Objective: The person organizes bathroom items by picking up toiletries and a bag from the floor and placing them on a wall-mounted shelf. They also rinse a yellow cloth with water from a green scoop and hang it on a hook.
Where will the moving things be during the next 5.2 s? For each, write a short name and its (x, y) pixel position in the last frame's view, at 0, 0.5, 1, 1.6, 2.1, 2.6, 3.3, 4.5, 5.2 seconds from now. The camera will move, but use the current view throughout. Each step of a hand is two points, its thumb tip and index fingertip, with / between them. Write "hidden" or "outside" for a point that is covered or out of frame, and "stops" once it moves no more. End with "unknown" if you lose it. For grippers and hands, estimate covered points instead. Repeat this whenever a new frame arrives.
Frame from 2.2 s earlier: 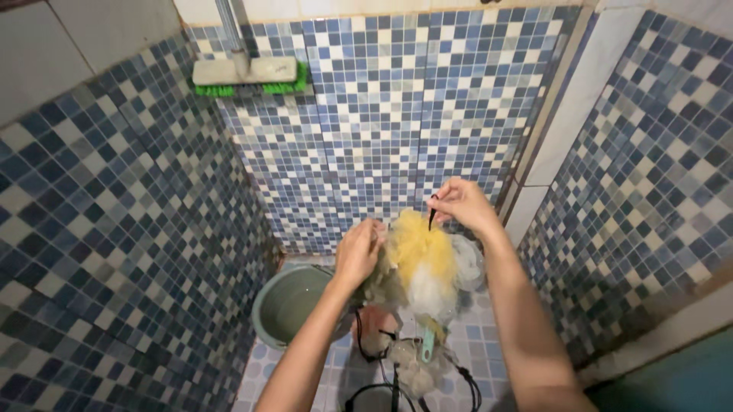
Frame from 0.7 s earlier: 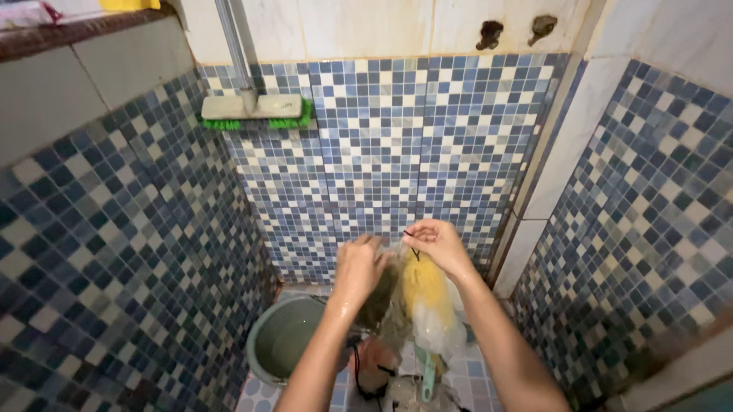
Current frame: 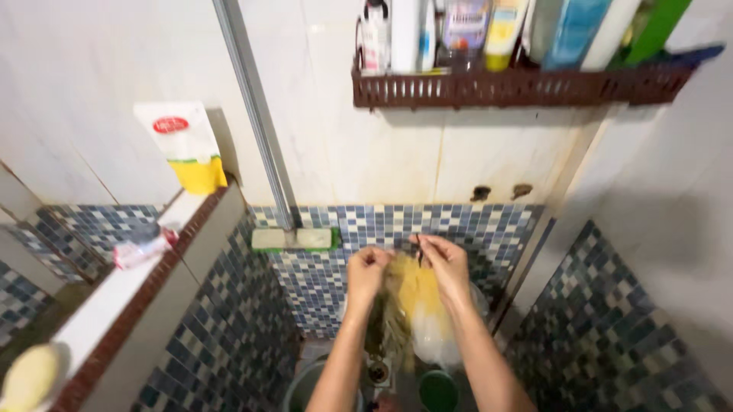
yellow and white bath pouf: (428, 309) (403, 222) (410, 232) (409, 242) (427, 253) stops
grey-green bath pouf: (387, 315) (374, 247) (378, 241) (380, 245) (372, 243) stops
cream bath pouf: outside outside outside outside outside outside outside outside (430, 389)
left hand: (389, 252)/(390, 259) (359, 172)/(361, 158) (356, 153)/(357, 136) (360, 159)/(356, 149) (344, 256)/(346, 249) (389, 395)/(392, 385) outside outside (406, 403)/(406, 394)
right hand: (423, 242)/(417, 236) (407, 167)/(412, 162) (405, 142)/(416, 139) (407, 165)/(416, 166) (422, 271)/(435, 271) (407, 389)/(407, 381) outside outside/(433, 409) (449, 393)/(449, 397)

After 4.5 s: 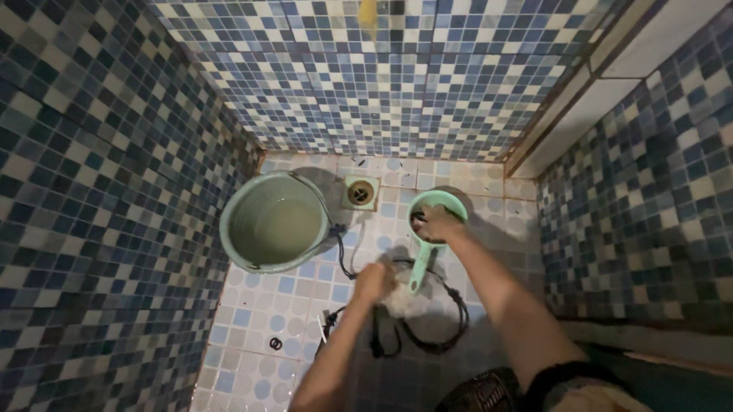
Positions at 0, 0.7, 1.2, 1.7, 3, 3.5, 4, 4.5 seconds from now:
cream bath pouf: (405, 298) (400, 202) (401, 215) (427, 220) (460, 161) (397, 191) outside outside
pink and cream bath pouf: (433, 224) (453, 273) hidden hidden (417, 241) hidden hidden hidden
green water scoop: (436, 216) (436, 216) (436, 216) (436, 216) (365, 120) (238, 200) hidden hidden
left hand: (394, 281)/(396, 270) (378, 212)/(379, 201) (387, 211)/(389, 203) (406, 201)/(405, 195) (366, 177)/(355, 165) (222, 269)/(237, 275) unknown
right hand: (426, 229)/(425, 209) (448, 194)/(447, 199) (446, 188)/(440, 180) (429, 185)/(439, 189) (480, 134)/(480, 144) (420, 162)/(421, 165) (106, 202)/(105, 214) outside

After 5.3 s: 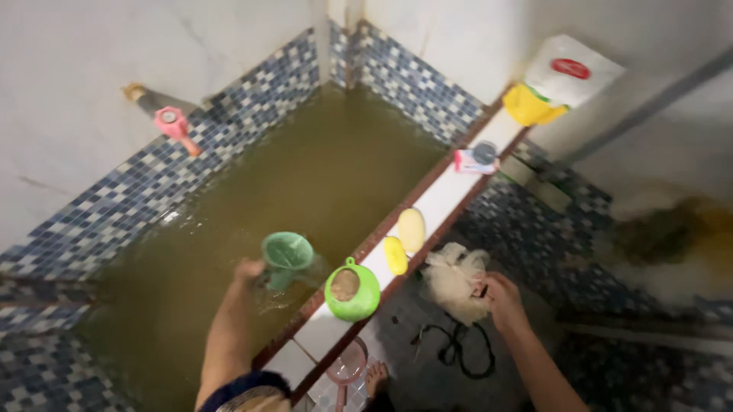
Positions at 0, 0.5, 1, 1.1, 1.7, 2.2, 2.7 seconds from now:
cream bath pouf: (454, 275) (554, 294) (626, 371) (620, 378) (602, 377) (611, 381) (642, 400)
pink and cream bath pouf: (464, 303) (567, 328) (636, 396) hidden hidden hidden outside
green water scoop: (287, 255) (283, 207) (702, 404) outside outside outside outside
left hand: (272, 267)/(273, 272) (259, 252)/(258, 251) outside outside/(673, 409) outside outside outside
right hand: (485, 275)/(477, 279) (594, 300)/(585, 299) (653, 354)/(649, 353) (647, 349)/(645, 345) (626, 356)/(630, 345) (641, 368)/(639, 365) (686, 386)/(679, 379)

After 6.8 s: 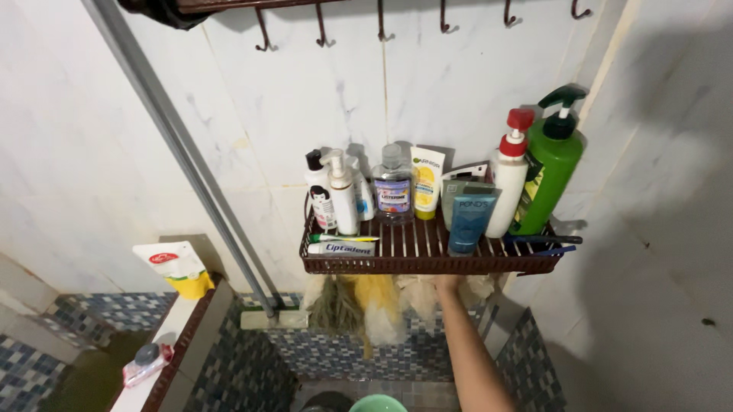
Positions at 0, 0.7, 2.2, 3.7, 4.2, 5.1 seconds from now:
pink and cream bath pouf: (475, 286) (450, 289) (416, 357) stops
green water scoop: (377, 405) outside outside outside outside outside
left hand: (348, 389)/(350, 390) outside outside outside outside outside
right hand: (441, 253)/(451, 247) (453, 251)/(459, 246) outside outside outside outside

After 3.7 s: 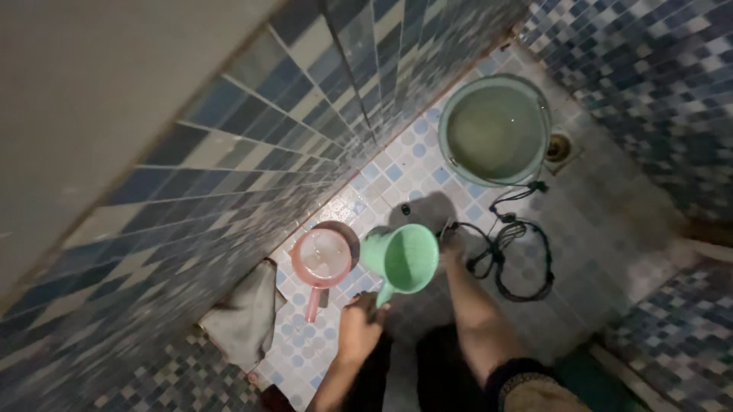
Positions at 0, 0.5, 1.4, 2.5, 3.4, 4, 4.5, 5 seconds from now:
green water scoop: (402, 257) (345, 266) (374, 259) (406, 251) outside hidden hidden hidden
red and white toothbrush: (444, 235) (438, 228) (415, 223) hidden (414, 300) hidden hidden hidden
small black hair ties: (405, 209) (405, 209) hidden hidden hidden (109, 400) hidden hidden
left hand: (385, 306)/(379, 298) (354, 311)/(351, 304) (382, 308)/(370, 296) (384, 307)/(387, 295) outside unknown
right hand: (432, 239)/(439, 240) (429, 231)/(435, 224) (413, 232)/(418, 229) (402, 226)/(405, 225) (390, 300)/(390, 296) unknown

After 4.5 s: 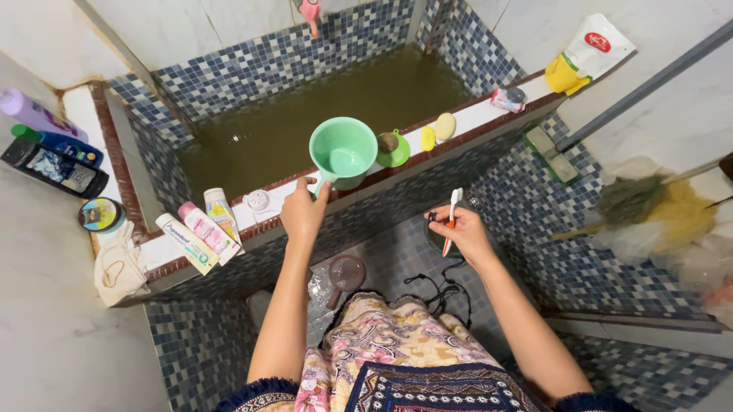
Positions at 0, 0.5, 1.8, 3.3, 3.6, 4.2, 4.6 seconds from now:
green water scoop: (342, 150) (357, 150) stops
red and white toothbrush: (451, 222) (437, 228) (258, 226) (298, 239) (399, 243) (530, 291) (543, 288)
bunch of toiletry tubes: (204, 232) (204, 232) (197, 230) (251, 244) (365, 251) (512, 299) (530, 293)
left hand: (328, 184)/(312, 184) (306, 201)/(287, 189) (214, 227)/(157, 222) (257, 265)/(242, 235) (363, 268)/(357, 233) (491, 284)/(500, 268) (514, 279)/(518, 263)
right hand: (434, 226)/(436, 219) (418, 233)/(422, 228) (243, 220)/(250, 218) (273, 261)/(283, 241) (365, 262)/(378, 245) (486, 293)/(503, 276) (497, 288)/(515, 274)

